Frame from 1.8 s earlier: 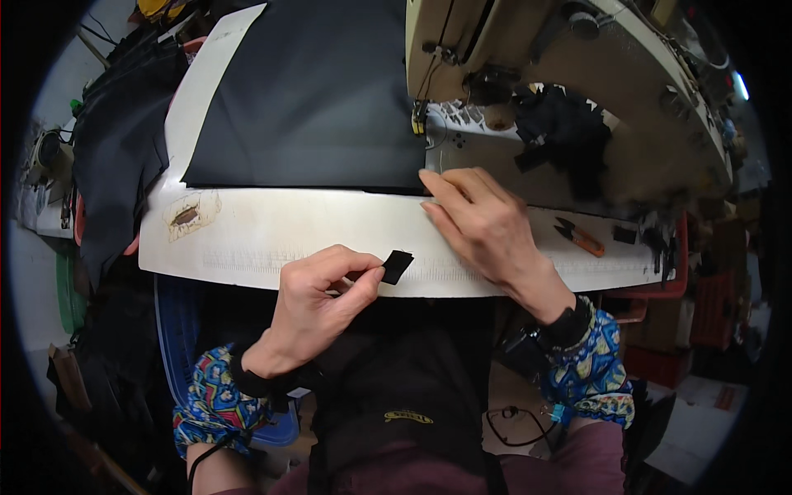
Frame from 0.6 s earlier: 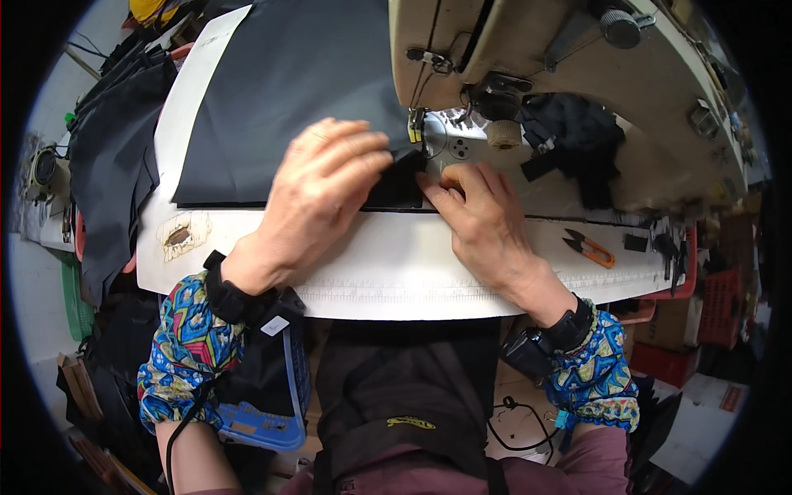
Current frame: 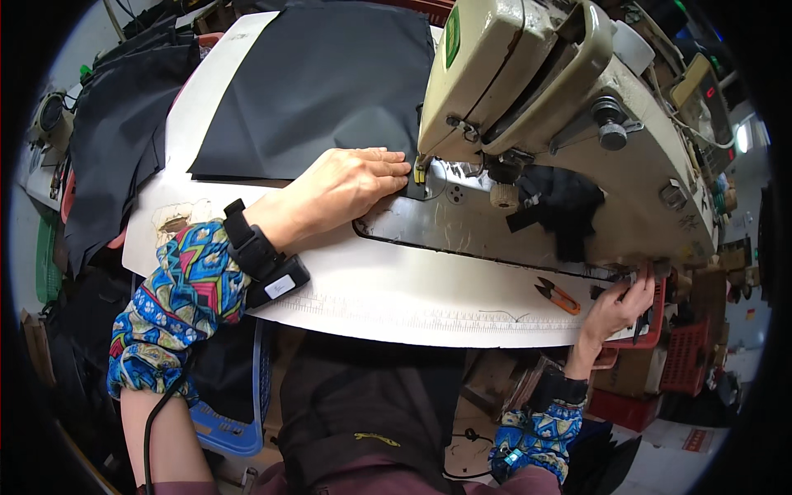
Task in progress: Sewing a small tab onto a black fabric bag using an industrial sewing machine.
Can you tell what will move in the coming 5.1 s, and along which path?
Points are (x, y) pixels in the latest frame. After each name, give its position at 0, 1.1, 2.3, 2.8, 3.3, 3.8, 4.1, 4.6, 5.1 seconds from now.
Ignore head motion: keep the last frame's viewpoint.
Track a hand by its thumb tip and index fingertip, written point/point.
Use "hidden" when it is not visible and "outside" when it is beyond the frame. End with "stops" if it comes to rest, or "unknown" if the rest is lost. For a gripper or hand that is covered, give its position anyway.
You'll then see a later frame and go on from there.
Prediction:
black fabric bag: (319, 97) (243, 77) (230, 256) (266, 254) (275, 246) (307, 228) (304, 215) (292, 218) (300, 242)
left hand: (381, 189)/(402, 175) (240, 70)/(252, 54) (336, 215)/(353, 178) (361, 210)/(364, 201) (372, 210)/(370, 200) (403, 155)/(400, 151) (395, 218)/(411, 193) (386, 245)/(411, 211) (348, 398)/(364, 334)
right hand: (634, 283)/(643, 258) (362, 330)/(341, 301) (319, 344)/(314, 309) (406, 278)/(384, 244) (413, 272)/(396, 243) (458, 223)/(430, 187) (579, 278)/(581, 245) (614, 298)/(623, 273) (357, 375)/(361, 374)

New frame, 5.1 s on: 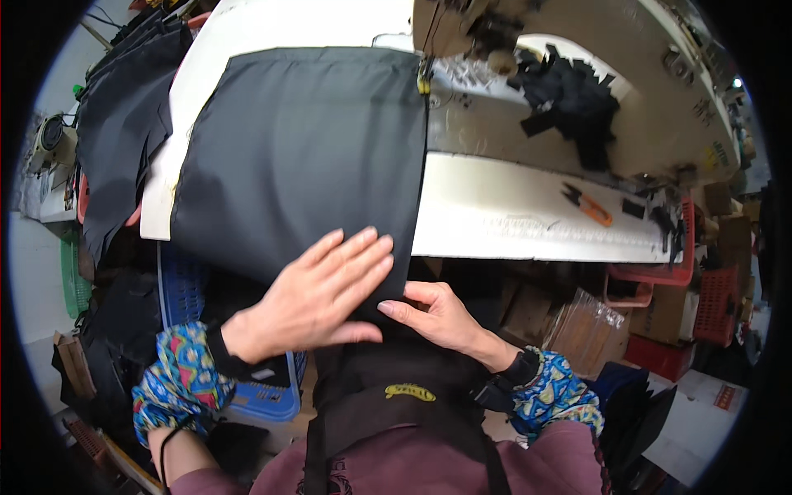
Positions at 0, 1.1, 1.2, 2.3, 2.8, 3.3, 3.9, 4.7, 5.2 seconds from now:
black fabric bag: (307, 167) (292, 202) (296, 188) (308, 84) (310, 58) (312, 79) (312, 79) (312, 58) (313, 64)
small black fabric tab: (538, 123) (538, 123) (538, 123) (538, 123) (457, 171) (403, 292) (404, 258) (415, 118) hidden
left hand: (375, 334)/(385, 259) (395, 250)/(405, 215) (398, 235)/(407, 202) (373, 199)/(398, 177) (367, 153)/(394, 126) (390, 280)/(399, 278) (392, 272)/(392, 265) (382, 149)/(398, 133) (382, 157)/(407, 140)
right hand: (383, 308)/(388, 309) (404, 368)/(392, 358) (408, 358)/(394, 347) (486, 185)/(481, 162) (437, 251)/(448, 210) (422, 300)/(420, 289) (425, 261)/(428, 244) (453, 166)/(422, 137) (457, 167)/(432, 141)

